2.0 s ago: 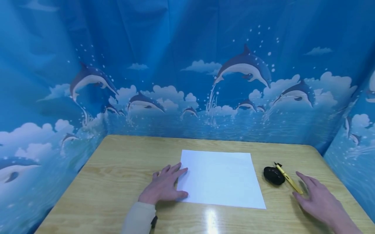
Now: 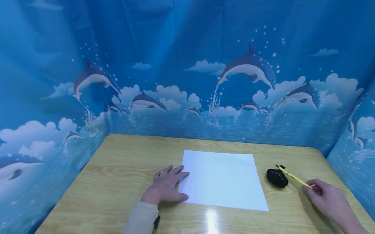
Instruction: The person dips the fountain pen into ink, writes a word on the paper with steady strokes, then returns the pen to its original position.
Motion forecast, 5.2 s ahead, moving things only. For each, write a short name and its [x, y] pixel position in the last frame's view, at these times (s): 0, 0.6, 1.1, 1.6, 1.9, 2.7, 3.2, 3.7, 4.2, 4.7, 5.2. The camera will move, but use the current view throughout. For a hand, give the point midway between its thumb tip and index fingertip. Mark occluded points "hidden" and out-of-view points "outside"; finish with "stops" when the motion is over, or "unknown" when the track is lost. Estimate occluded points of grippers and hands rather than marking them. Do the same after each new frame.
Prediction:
right hand: [305, 185] [313, 183] [310, 183] [305, 185] [301, 185] [297, 182] [293, 180] [289, 180] [287, 179] [283, 178] [282, 179]

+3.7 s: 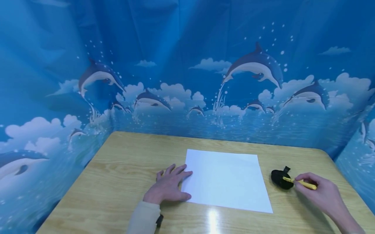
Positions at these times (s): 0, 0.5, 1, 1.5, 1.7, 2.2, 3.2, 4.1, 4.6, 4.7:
yellow fountain pen: [299, 183] [298, 182] [298, 182] [298, 181] [298, 181] [298, 180] [287, 176] [264, 171] [252, 170] [249, 170]
right hand: [295, 182] [292, 181] [289, 180] [287, 180] [286, 179] [285, 178] [271, 170] [251, 168] [238, 167] [237, 167]

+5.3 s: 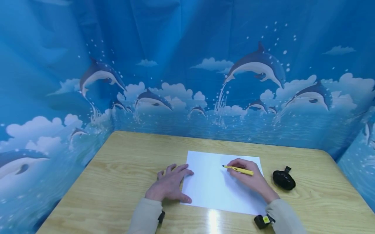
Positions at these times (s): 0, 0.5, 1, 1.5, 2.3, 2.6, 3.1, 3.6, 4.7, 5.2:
yellow fountain pen: [238, 170] [227, 167] [217, 166] [212, 165] [209, 165] [209, 166] [210, 166] [213, 166] [220, 168] [224, 169]
right hand: [227, 169] [216, 167] [207, 166] [202, 165] [199, 168] [200, 168] [200, 168] [204, 169] [211, 170] [215, 170]

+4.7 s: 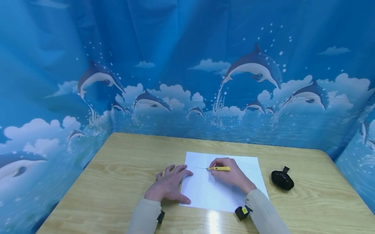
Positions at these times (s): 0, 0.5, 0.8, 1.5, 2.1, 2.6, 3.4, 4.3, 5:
yellow fountain pen: [219, 168] [223, 169] [226, 169] [229, 171] [232, 171] [235, 171] [240, 172] [244, 173] [248, 174]
right hand: [210, 170] [213, 171] [216, 171] [220, 171] [222, 171] [225, 172] [230, 173] [234, 173] [238, 174]

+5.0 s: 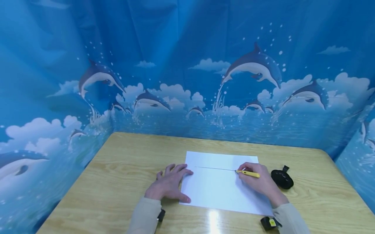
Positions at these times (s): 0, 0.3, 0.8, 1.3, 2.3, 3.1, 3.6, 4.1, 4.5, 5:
yellow fountain pen: [248, 173] [250, 173] [252, 174] [253, 174] [255, 174] [247, 166] [233, 158] stops
right hand: [237, 173] [240, 174] [242, 174] [244, 174] [246, 174] [236, 165] [225, 158] stops

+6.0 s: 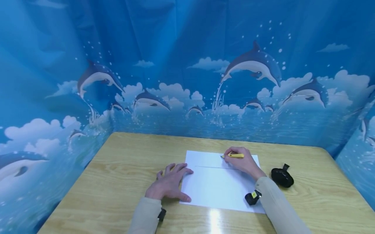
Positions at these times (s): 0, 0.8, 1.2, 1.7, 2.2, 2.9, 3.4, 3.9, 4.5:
yellow fountain pen: [233, 155] [233, 157] [233, 158] [233, 159] [233, 160] [233, 161] [233, 161] [233, 163] [233, 165]
right hand: [224, 156] [224, 158] [224, 159] [223, 159] [223, 160] [223, 162] [223, 163] [223, 165] [223, 168]

